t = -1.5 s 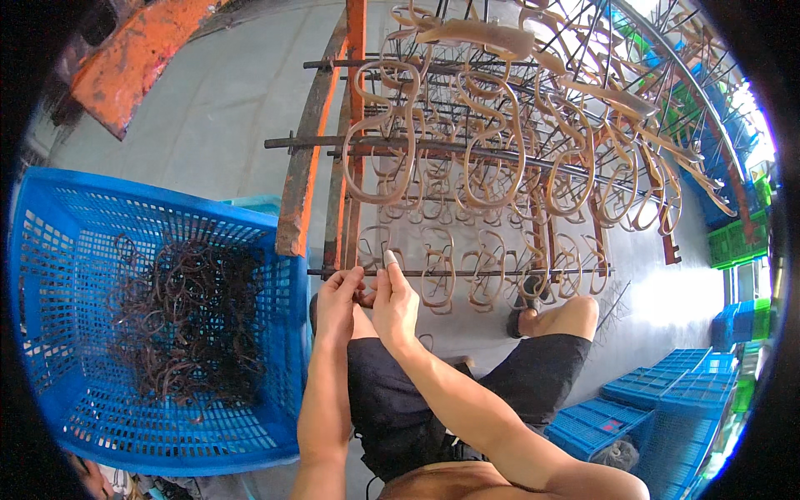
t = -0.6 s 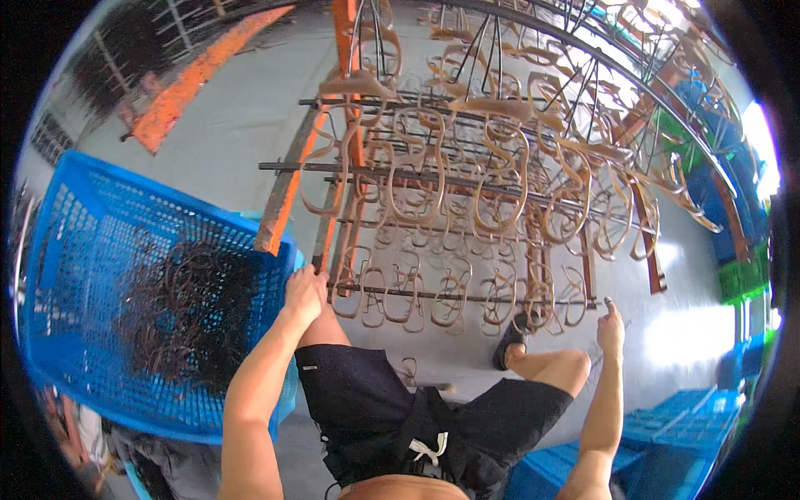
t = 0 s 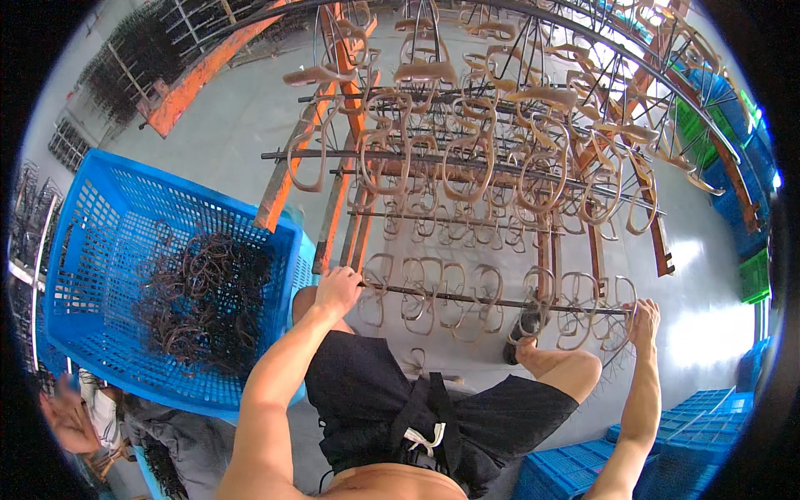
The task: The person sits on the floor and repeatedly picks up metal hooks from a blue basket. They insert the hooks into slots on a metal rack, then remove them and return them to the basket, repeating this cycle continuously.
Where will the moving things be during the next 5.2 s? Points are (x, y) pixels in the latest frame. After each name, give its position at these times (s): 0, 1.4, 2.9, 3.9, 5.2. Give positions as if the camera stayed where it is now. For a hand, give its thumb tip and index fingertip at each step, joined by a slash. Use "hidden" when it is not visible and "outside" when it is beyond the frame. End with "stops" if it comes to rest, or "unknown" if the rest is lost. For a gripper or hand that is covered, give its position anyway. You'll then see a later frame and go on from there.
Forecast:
metal rod loaded with eyeglass frames: (488, 301) (452, 304) (456, 298) stops
black metal rod with wire prongs: (618, 351) (618, 351) (618, 351) (618, 351) (638, 439)
left hand: (358, 288)/(357, 279) (312, 264)/(309, 264) (460, 311)/(461, 297) (577, 376)/(571, 376) (588, 380)/(586, 371)
right hand: (629, 311)/(630, 309) (559, 318)/(561, 315) (585, 367)/(590, 363) (551, 402)/(558, 393) outside

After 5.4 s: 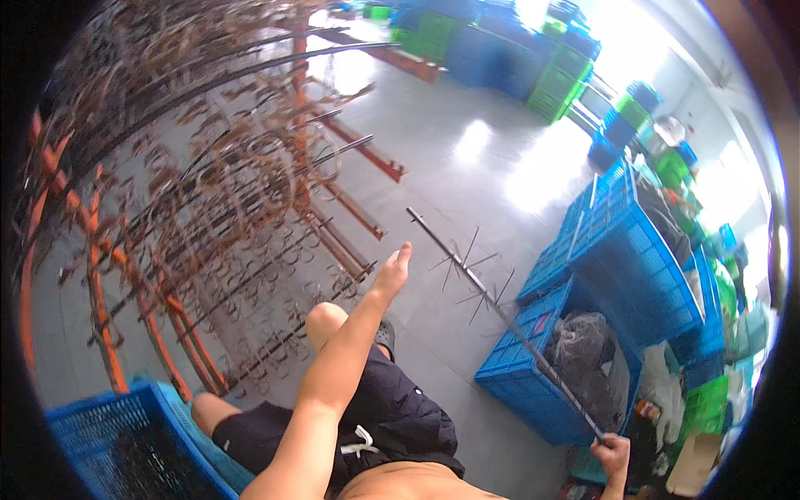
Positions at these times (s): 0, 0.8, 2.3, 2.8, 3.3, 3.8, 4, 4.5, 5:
black metal rod with wire prongs: (502, 315) (279, 329) (292, 327) (296, 327) stops
brown plastic eyeglass frame: hidden hidden hidden hidden hidden hidden hidden (197, 449) (313, 349)
left hand: (401, 245)/(408, 257) (199, 376)/(209, 376) (201, 379)/(210, 378) (199, 382)/(209, 381) (201, 380)/(211, 380) (206, 415)/(205, 415) (198, 474)/(195, 488) (213, 463)/(196, 462) (186, 452)/(170, 452)
right hand: (597, 447)/(600, 451) (394, 248)/(389, 241) (382, 258)/(376, 246) (378, 260)/(372, 247) (380, 259)/(374, 246) (394, 249)/(383, 238) (422, 237)/(418, 224) (268, 410)/(251, 397) (328, 341)/(318, 332)

